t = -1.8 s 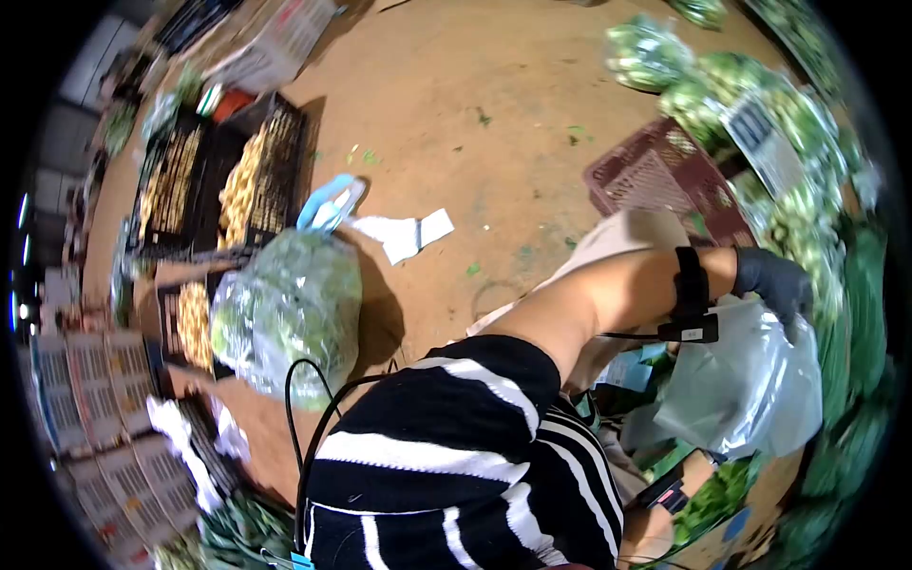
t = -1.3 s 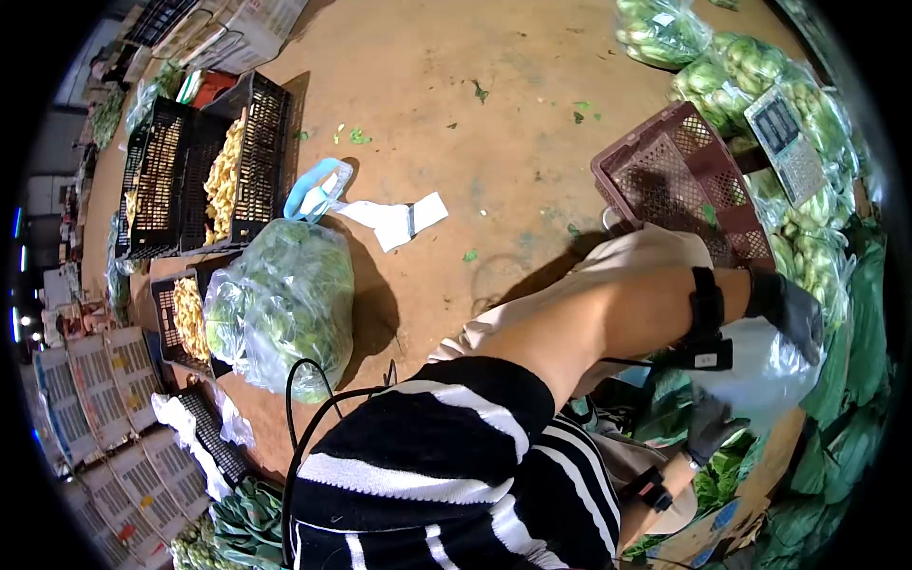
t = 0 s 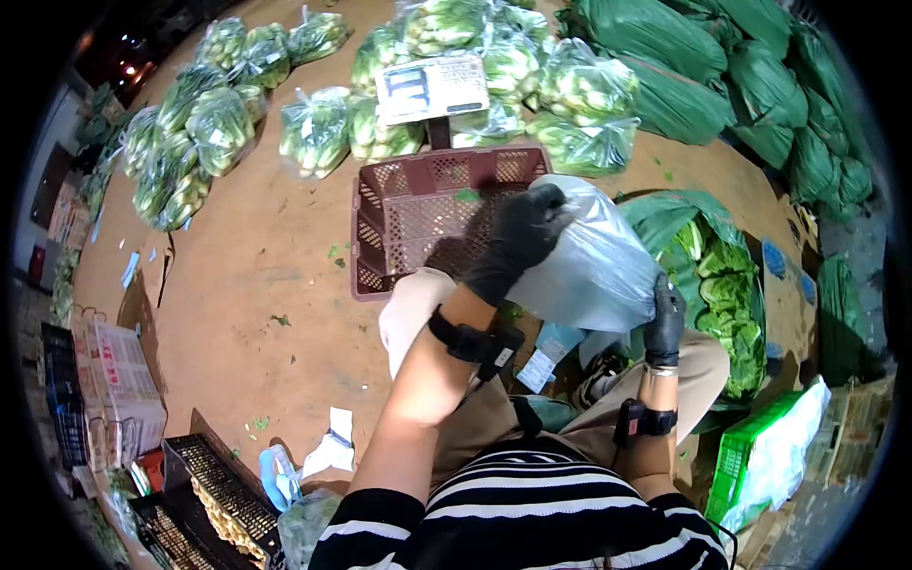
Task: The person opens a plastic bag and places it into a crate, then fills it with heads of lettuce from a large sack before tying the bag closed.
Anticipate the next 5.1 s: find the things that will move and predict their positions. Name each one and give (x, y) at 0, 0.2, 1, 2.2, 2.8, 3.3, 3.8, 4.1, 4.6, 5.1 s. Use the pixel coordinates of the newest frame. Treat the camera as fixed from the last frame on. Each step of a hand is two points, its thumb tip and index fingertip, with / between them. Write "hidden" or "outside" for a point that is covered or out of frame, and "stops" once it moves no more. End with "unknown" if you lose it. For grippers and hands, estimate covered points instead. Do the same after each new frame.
clear plastic bag: (591, 264) (597, 266) (645, 271) (542, 281) (538, 324) (531, 293) (473, 245) (466, 227) (459, 228) (456, 244)
left hand: (579, 215)/(569, 208) (587, 217)/(578, 196) (602, 267)/(594, 246) (568, 229)/(564, 216) (557, 273)/(540, 253) (439, 193)/(437, 182) (375, 191)/(368, 185) (404, 189)/(390, 185) (427, 181)/(427, 163) (411, 243)/(408, 242)
right hand: (656, 285)/(652, 275) (673, 290)/(656, 275) (657, 259)/(660, 249) (592, 255)/(631, 207) (572, 270)/(582, 221) (644, 280)/(647, 264) (574, 199)/(574, 197) (535, 166)/(542, 138) (493, 242)/(492, 221) (512, 220)/(518, 205)

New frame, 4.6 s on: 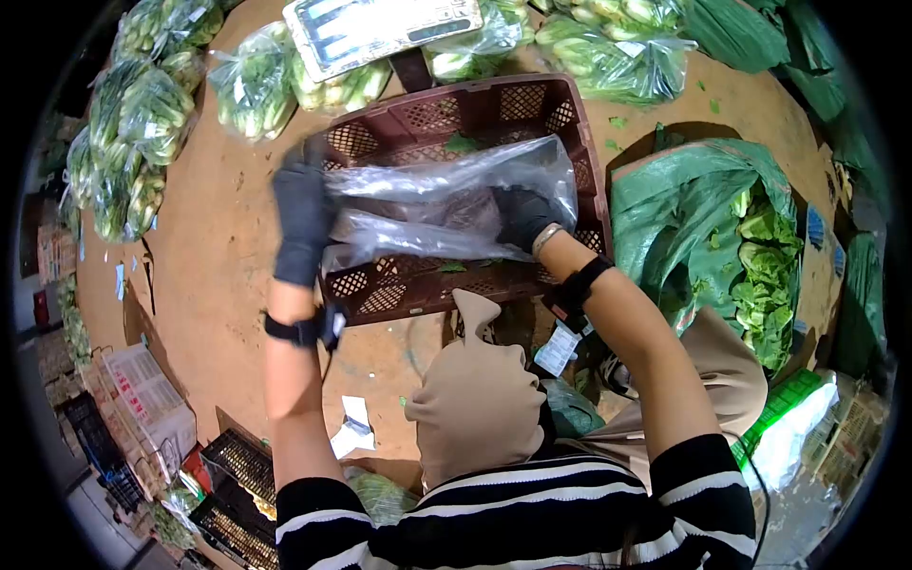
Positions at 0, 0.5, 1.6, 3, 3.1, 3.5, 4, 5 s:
clear plastic bag: (445, 207) (445, 205) (470, 182) (544, 194) stops
bunch of lettuce heads: hidden hidden hidden (694, 196) (693, 199) (699, 193) (710, 206) (738, 251)
left hand: (377, 181)/(370, 152) (386, 218)/(383, 214) (435, 208)/(428, 176) (685, 253)/(689, 248) (672, 239)/(675, 233) (678, 223)/(685, 208) (692, 217)/(686, 210) (748, 271)/(740, 270)
right hand: (495, 222)/(492, 187) (520, 180)/(527, 154) (744, 157)/(726, 119) (697, 213)/(706, 193) (714, 209)/(721, 194) (722, 200)/(728, 196) (707, 238)/(701, 234) (722, 297)/(720, 289)

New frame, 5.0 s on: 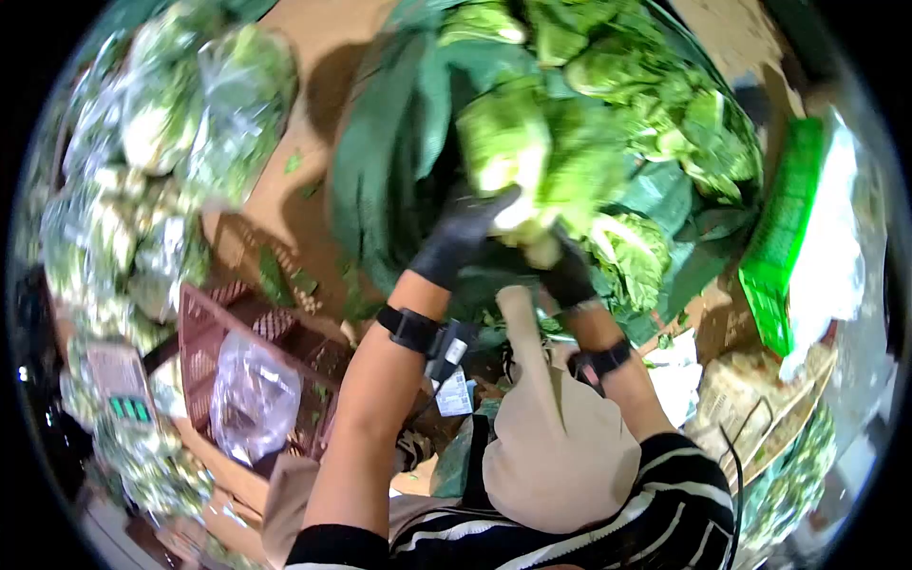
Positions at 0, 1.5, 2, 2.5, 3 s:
clear plastic bag: (254, 396) (254, 396) (225, 381) (220, 411) (205, 437)
bunch of lettuce heads: (542, 164) (247, 387) (248, 384) (249, 392) (246, 379)
left hand: (572, 191)/(571, 188) (241, 391)/(233, 364) (219, 379)/(213, 365) (230, 423)/(229, 422) (213, 439)/(211, 434)
right hand: (581, 238)/(575, 223) (273, 440)/(275, 426) (274, 398)/(240, 390) (260, 396)/(227, 381) (246, 387)/(229, 386)

